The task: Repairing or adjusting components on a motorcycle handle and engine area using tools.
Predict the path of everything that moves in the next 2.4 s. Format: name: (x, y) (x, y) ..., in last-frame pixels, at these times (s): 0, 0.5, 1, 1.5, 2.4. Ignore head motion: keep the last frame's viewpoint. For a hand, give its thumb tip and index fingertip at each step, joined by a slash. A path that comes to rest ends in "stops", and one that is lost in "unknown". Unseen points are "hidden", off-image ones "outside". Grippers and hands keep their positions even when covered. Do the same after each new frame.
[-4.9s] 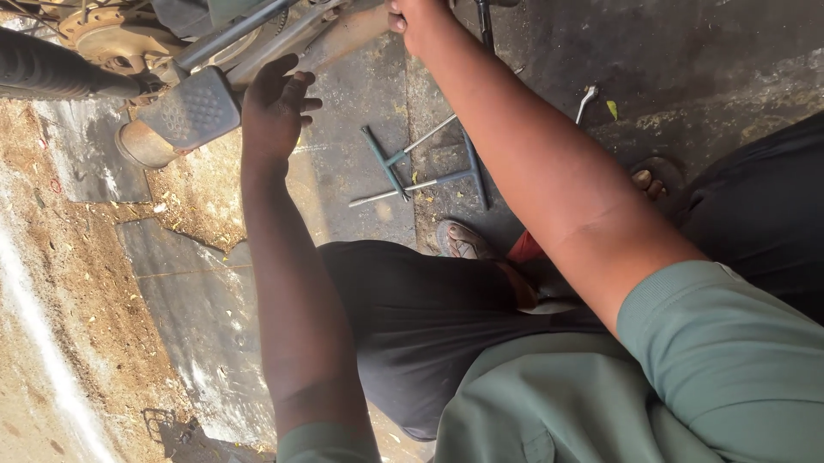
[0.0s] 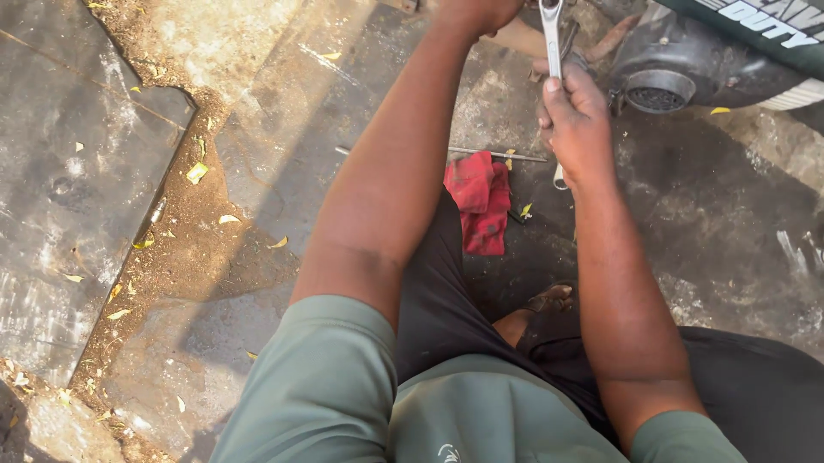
silver ring spanner: (556, 87) (554, 74) (665, 198) (678, 178) outside
left hand: outside/(519, 5) outside/(478, 15) outside outside outside
right hand: (550, 82)/(536, 72) (548, 72)/(540, 61) (645, 215)/(644, 199) (683, 185)/(669, 177) outside

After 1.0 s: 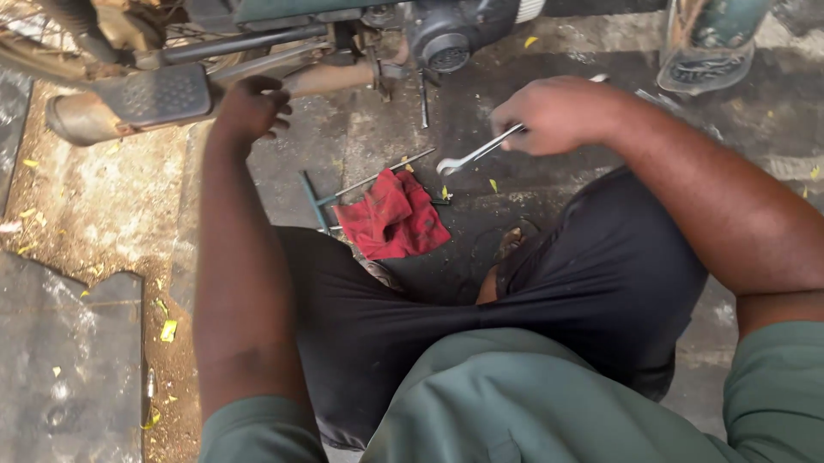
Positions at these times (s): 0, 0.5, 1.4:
silver ring spanner: (518, 127) (577, 116) outside
left hand: (284, 93)/(281, 85) (223, 86)/(216, 78) (212, 55)/(204, 51)
right hand: (508, 147)/(508, 137) (580, 119)/(573, 120) outside

